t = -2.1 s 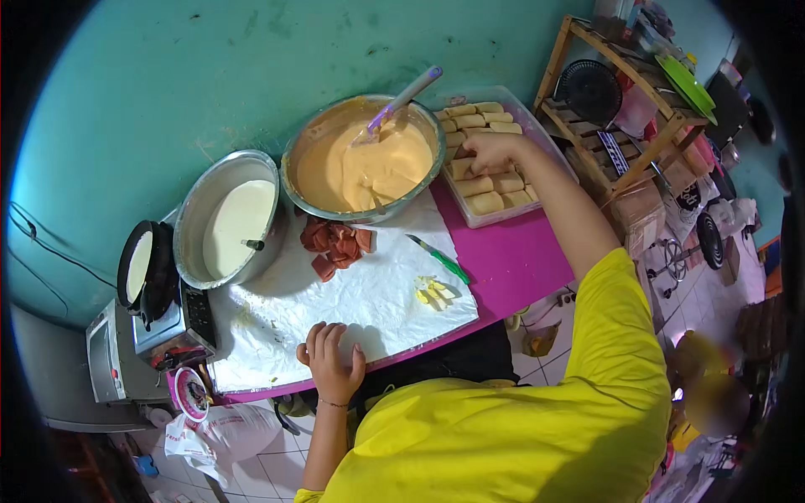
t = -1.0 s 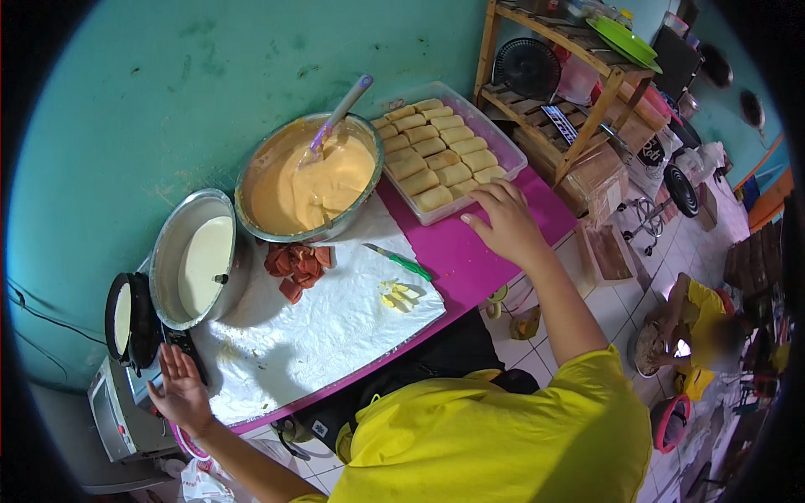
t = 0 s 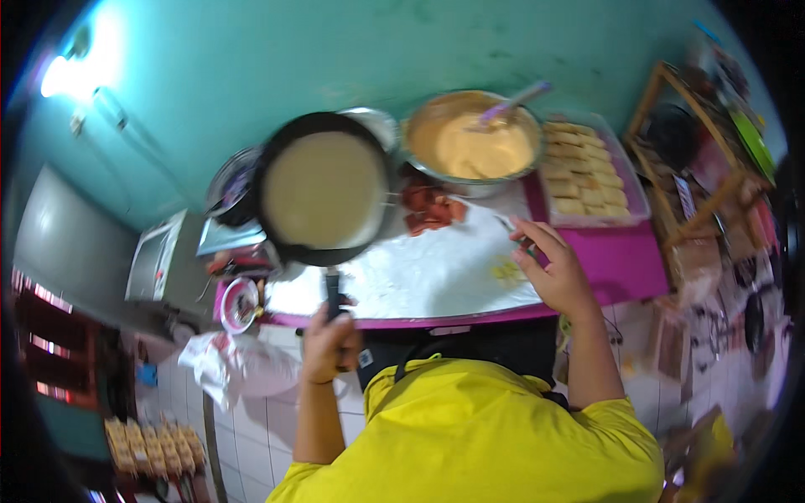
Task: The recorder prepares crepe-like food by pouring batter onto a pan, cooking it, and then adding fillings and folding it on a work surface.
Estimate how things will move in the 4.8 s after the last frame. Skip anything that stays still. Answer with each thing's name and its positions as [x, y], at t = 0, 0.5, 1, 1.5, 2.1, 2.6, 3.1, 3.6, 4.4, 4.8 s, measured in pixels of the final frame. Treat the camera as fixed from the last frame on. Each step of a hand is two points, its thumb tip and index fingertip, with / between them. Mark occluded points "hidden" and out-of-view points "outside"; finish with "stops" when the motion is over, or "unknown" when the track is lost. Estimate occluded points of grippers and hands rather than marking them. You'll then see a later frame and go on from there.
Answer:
black frying pan: [323, 189] [421, 229] [417, 237] [387, 251] [216, 248] [223, 285] [265, 269] [254, 251] [303, 253] [283, 242]
metal ladle with black handle: [353, 185] [353, 185] [353, 185] [353, 185] [353, 185] [338, 163] [345, 164] [260, 194] [299, 183] [293, 203]
thin yellow crepe: [323, 191] [420, 211] [411, 214] [401, 250] [416, 284] stops
left hand: [347, 318]/[348, 305] [419, 354]/[416, 337] [409, 353]/[405, 334] [386, 359]/[378, 340] [292, 358]/[289, 340] [281, 370]/[282, 359] [306, 361]/[311, 352] [294, 331]/[310, 321] [326, 379]/[330, 360] [345, 375]/[336, 347]
right hand: [516, 253]/[511, 220] [376, 247]/[389, 244] [391, 241]/[405, 237] [429, 273]/[431, 271] [391, 221]/[392, 210] [335, 153]/[346, 156] [368, 132]/[372, 139] [325, 196]/[322, 183] [403, 238]/[386, 211] [418, 267]/[410, 231]

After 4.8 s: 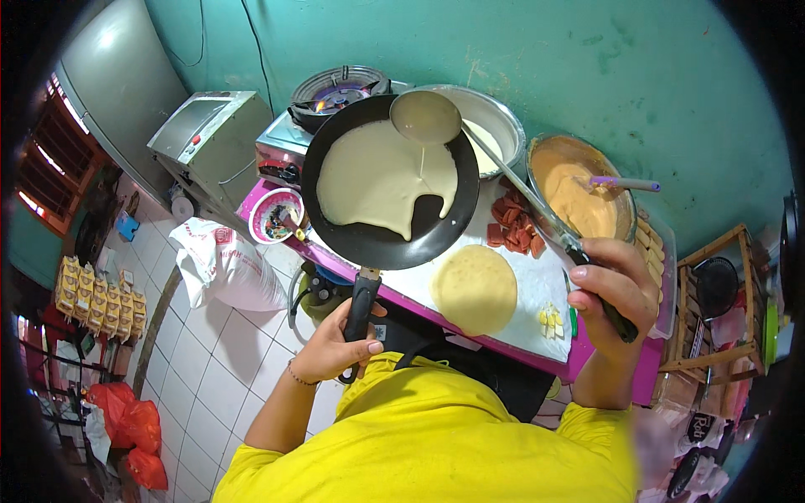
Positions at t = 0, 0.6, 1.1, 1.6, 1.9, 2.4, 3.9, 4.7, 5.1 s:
black frying pan: [390, 182] [409, 173] [257, 208] [312, 111] [336, 90] stops
metal ladle with black handle: [506, 176] [462, 222] [504, 169] [474, 170] stops
thin yellow crepe: [474, 289] [474, 289] [474, 289] [474, 289] [474, 290] [472, 293] [491, 298] stops
thin yellow crepe: hidden hidden [258, 213] [311, 115] [336, 90] stops
boiled egg sliver: hidden hidden hidden hidden hidden hidden [554, 320] [556, 319] [479, 324]
red meat slice: hidden hidden hidden hidden hidden hidden [488, 231] [487, 226] [446, 245]
left hand: [383, 347]/[381, 312] [411, 354]/[408, 326] [322, 263]/[324, 264] [338, 170]/[340, 175] [350, 104]/[354, 111] [478, 249]/[483, 227] [491, 239]/[487, 230] [484, 227]/[484, 218] [441, 233]/[445, 235]
right hand: [558, 301]/[577, 270] [535, 352]/[549, 315] [574, 197]/[564, 195] [512, 195]/[506, 190] [501, 259]/[498, 254] [508, 283]/[511, 277] [563, 338]/[565, 335] [561, 329]/[564, 322] [489, 331]/[491, 328]

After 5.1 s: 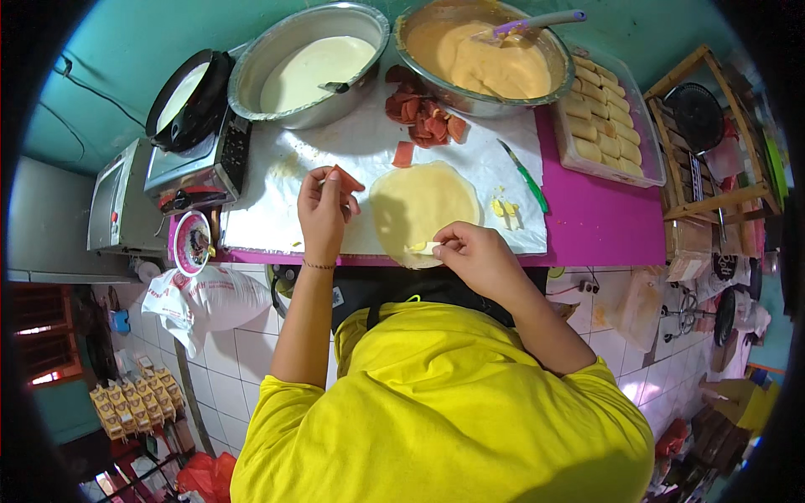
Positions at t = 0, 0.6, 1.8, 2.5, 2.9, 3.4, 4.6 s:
metal spoon: hidden hidden [538, 51] [499, 94] [499, 130] [467, 216] [491, 87]
red meat slice: [347, 180] [360, 202] [365, 214] [366, 214] [352, 205] [418, 215] [430, 222]
left hand: [334, 171]/[342, 170] [369, 207]/[365, 198] [367, 228]/[366, 216] [363, 225]/[359, 217] [347, 210]/[348, 206] [413, 224]/[415, 213] [371, 241]/[359, 226]
right hand: [439, 251]/[442, 244] [434, 246]/[432, 231] [521, 45]/[520, 39] [555, 93]/[539, 97] [580, 128]/[561, 128] [515, 197]/[504, 199] [495, 189]/[491, 175]

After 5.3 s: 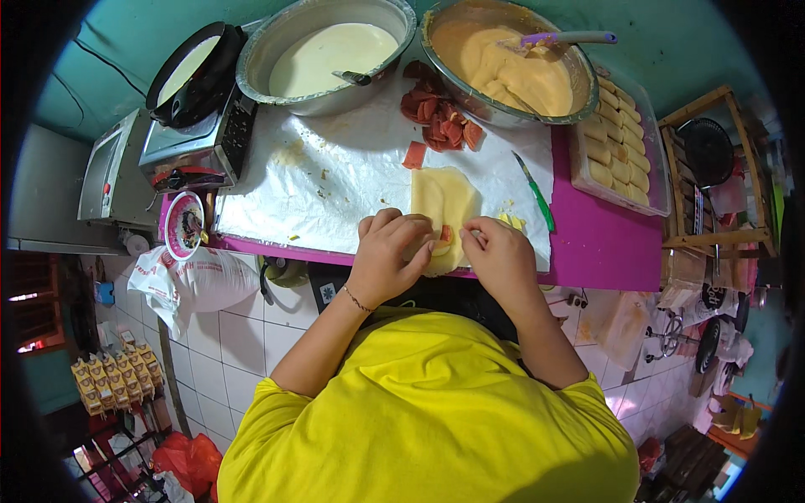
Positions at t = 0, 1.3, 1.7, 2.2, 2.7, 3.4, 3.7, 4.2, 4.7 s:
thin yellow crepe: [441, 216] [430, 218] [436, 217] [433, 220] [434, 212] [435, 193] [433, 189] [435, 192] [442, 176]
left hand: [427, 247]/[428, 228] [427, 256]/[420, 230] [409, 267]/[416, 250] [409, 277]/[417, 259] [416, 239]/[415, 229] [398, 242]/[408, 216] [396, 221]/[400, 188] [404, 228]/[412, 196] [429, 188]/[423, 167]
right hand: [466, 234]/[470, 228] [462, 226]/[460, 210] [465, 259]/[462, 249] [453, 273]/[449, 262] [448, 243]/[451, 237] [423, 242]/[420, 206] [418, 224]/[423, 202] [430, 230]/[432, 197] [444, 188]/[448, 167]

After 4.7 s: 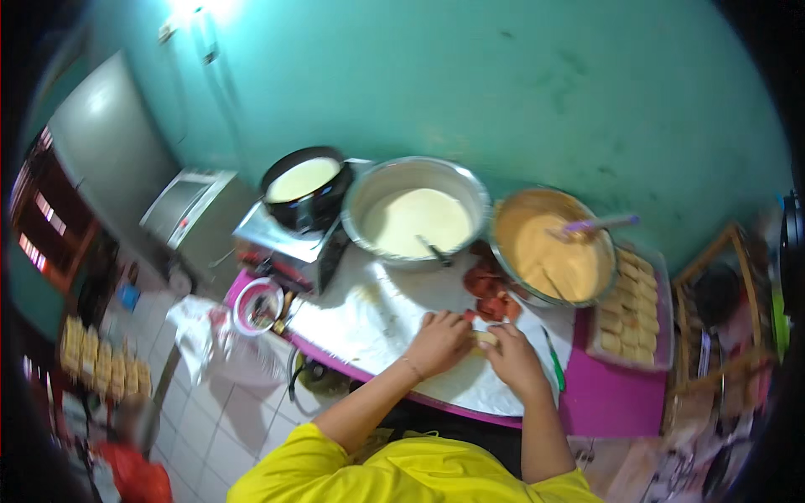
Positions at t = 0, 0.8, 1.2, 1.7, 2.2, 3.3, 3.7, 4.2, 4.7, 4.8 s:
black frying pan: [304, 180] [304, 180] [306, 178] [302, 162] [308, 249] [482, 312] [439, 330] [305, 289] [300, 305] [304, 301]
thin yellow crepe: [482, 338] [507, 357] [627, 330] [607, 282] hidden hidden hidden hidden hidden hidden
thin yellow crepe: [303, 180] [303, 180] [303, 180] [302, 165] [310, 252] [489, 297] [461, 352] [463, 371] stops
left hand: [469, 345]/[468, 328] [406, 312]/[402, 288] [278, 198]/[307, 196] [280, 225]/[296, 224] [319, 368]/[317, 357] [429, 429]/[428, 405] [389, 430]/[385, 406] [351, 416]/[347, 400] [341, 415]/[342, 401] [341, 413]/[342, 399]
right hand: [481, 347]/[487, 330] [506, 371]/[511, 350] [621, 341]/[627, 324] [605, 287]/[606, 271] [613, 284]/[613, 272] [447, 334]/[454, 318] [491, 391]/[491, 388] [471, 270]/[476, 238] [449, 218]/[456, 223] [450, 230]/[457, 233]

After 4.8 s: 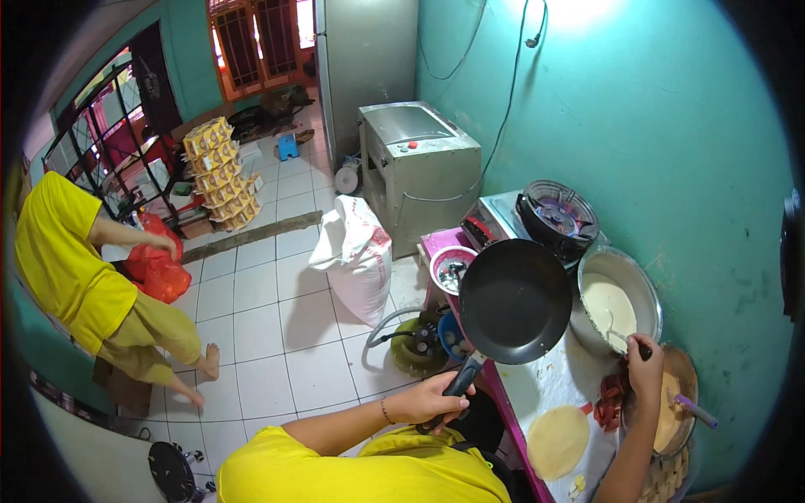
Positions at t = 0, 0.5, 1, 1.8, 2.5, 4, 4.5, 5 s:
black frying pan: [516, 302] [520, 309] [515, 307] [570, 310] [592, 360] [525, 219] [569, 209] [567, 210]
metal ladle with black handle: [624, 338] [626, 336] [631, 334] [641, 327] [673, 375] [627, 351] [632, 337] [632, 337]
left hand: [468, 404]/[471, 394] [473, 404]/[476, 396] [470, 400]/[474, 392] [514, 398]/[521, 395] [489, 427]/[493, 418] [524, 280]/[520, 285] [570, 236]/[569, 246] [569, 408]/[576, 401]
right hand: [632, 339]/[632, 344] [638, 339]/[637, 341] [666, 335]/[658, 341] [662, 364]/[656, 359] [664, 434]/[671, 425] [644, 368]/[640, 361] [585, 429]/[588, 424] [574, 444]/[579, 442]

